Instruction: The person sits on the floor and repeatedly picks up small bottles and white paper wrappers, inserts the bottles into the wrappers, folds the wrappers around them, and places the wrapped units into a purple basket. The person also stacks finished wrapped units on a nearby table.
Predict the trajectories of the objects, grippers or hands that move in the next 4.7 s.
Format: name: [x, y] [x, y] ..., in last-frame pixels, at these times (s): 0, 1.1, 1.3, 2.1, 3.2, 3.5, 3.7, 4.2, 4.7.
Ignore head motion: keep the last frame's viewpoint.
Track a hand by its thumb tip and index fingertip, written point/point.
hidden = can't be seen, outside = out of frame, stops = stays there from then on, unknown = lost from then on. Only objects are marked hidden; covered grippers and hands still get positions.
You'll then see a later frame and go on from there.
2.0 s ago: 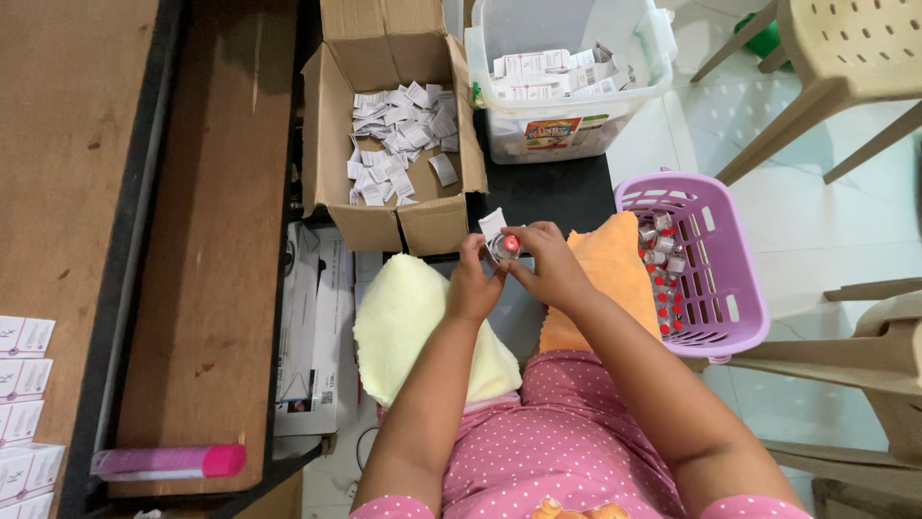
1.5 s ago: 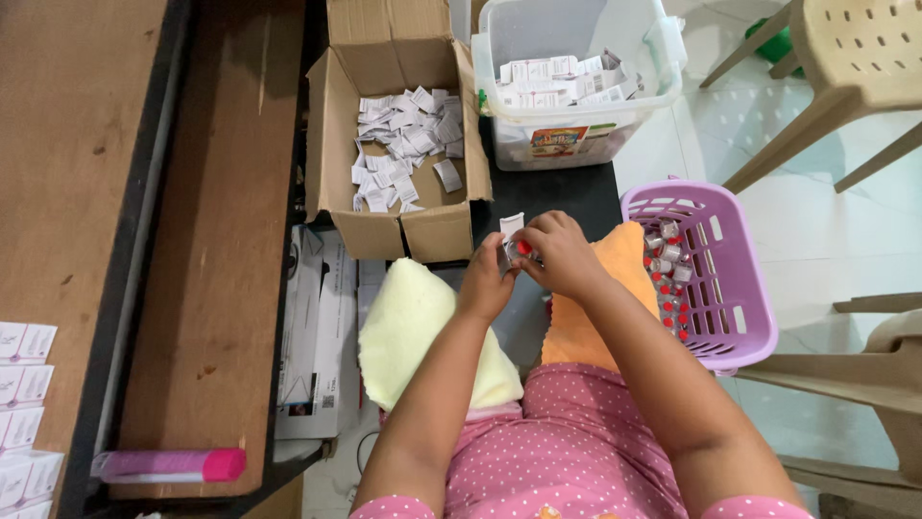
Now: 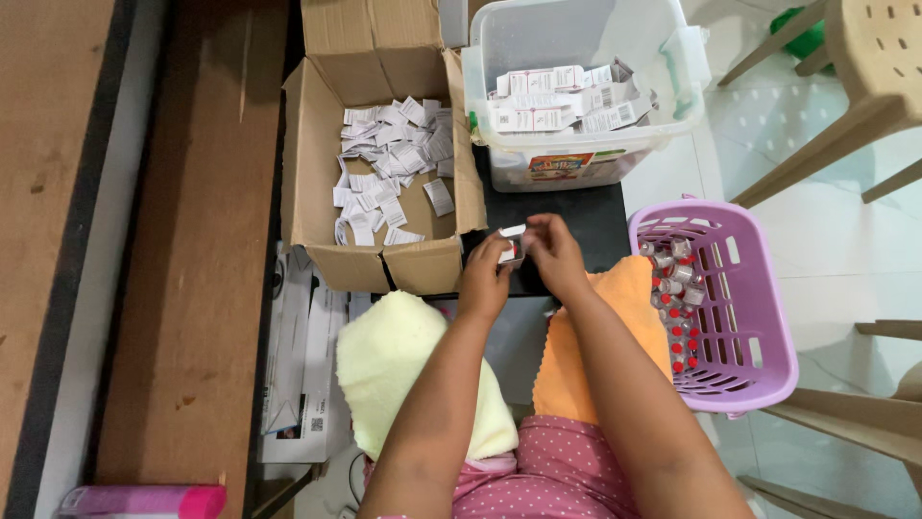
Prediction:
small white printed carton: [511, 245] [512, 240] [515, 239] [322, 384] hidden hidden hidden hidden hidden
left hand: [510, 265]/[507, 243] [511, 260]/[502, 236] [514, 260]/[511, 238] [330, 409]/[324, 385] [235, 386]/[189, 388] [528, 364]/[527, 360] [597, 367]/[600, 361] [591, 340]/[596, 332] [562, 335]/[562, 328]
right hand: [527, 235]/[529, 216] [512, 259]/[519, 250] [519, 255]/[517, 244] [434, 402]/[432, 380] [456, 387]/[449, 379] [631, 310]/[640, 310] [675, 317]/[677, 314] [614, 316]/[617, 307] [671, 283]/[678, 280]

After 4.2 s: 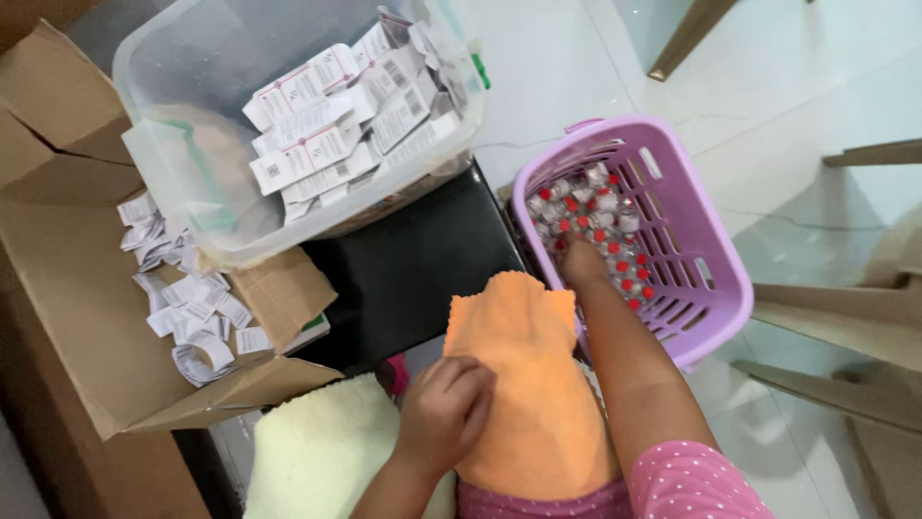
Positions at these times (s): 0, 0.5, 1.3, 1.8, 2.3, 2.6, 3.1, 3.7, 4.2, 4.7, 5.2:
small glass bottle with red cap: hidden [611, 229] [349, 327] stops
small white printed carton: hidden hidden hidden hidden [441, 44] [420, 37] [364, 309] [365, 356] [348, 340] [350, 357] [331, 384]
left hand: [487, 387]/[488, 378] [439, 412]/[434, 407] [406, 390]/[403, 386] [406, 380]/[403, 376] [407, 377]/[405, 373] [402, 372]/[399, 367] [342, 364]/[319, 326] [382, 404]/[317, 355] [348, 339]/[341, 302] [348, 413]/[318, 330] [346, 427]/[309, 341]
right hand: [561, 254]/[563, 239] [596, 226]/[606, 218] [356, 312]/[344, 267] [444, 104]/[424, 68] [448, 97]/[460, 7] [416, 81]/[433, 49] [385, 326]/[402, 313] [401, 352]/[402, 336] [372, 401]/[353, 368] [392, 372]/[370, 340] [371, 433]/[347, 382]

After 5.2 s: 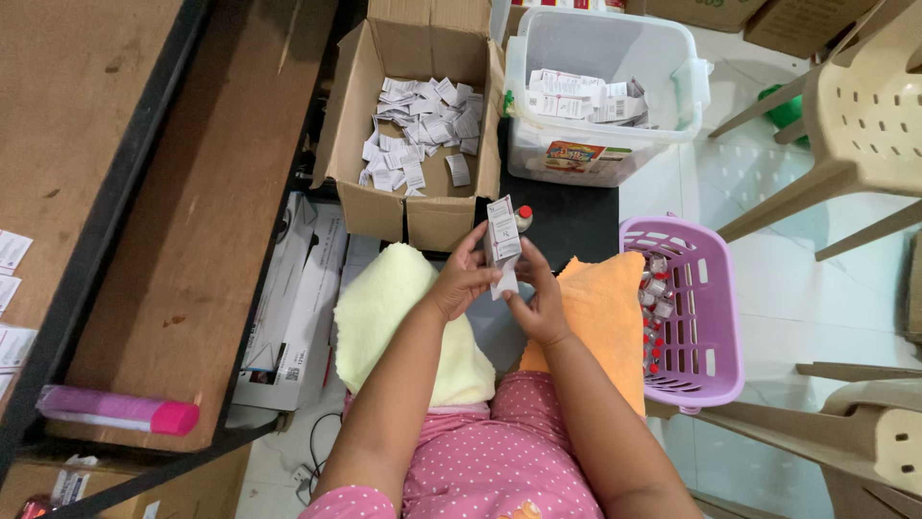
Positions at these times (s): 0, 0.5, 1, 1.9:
right hand: [506, 290]/[524, 241] [504, 290]/[509, 262] [501, 290]/[514, 265] [508, 281]/[521, 253]

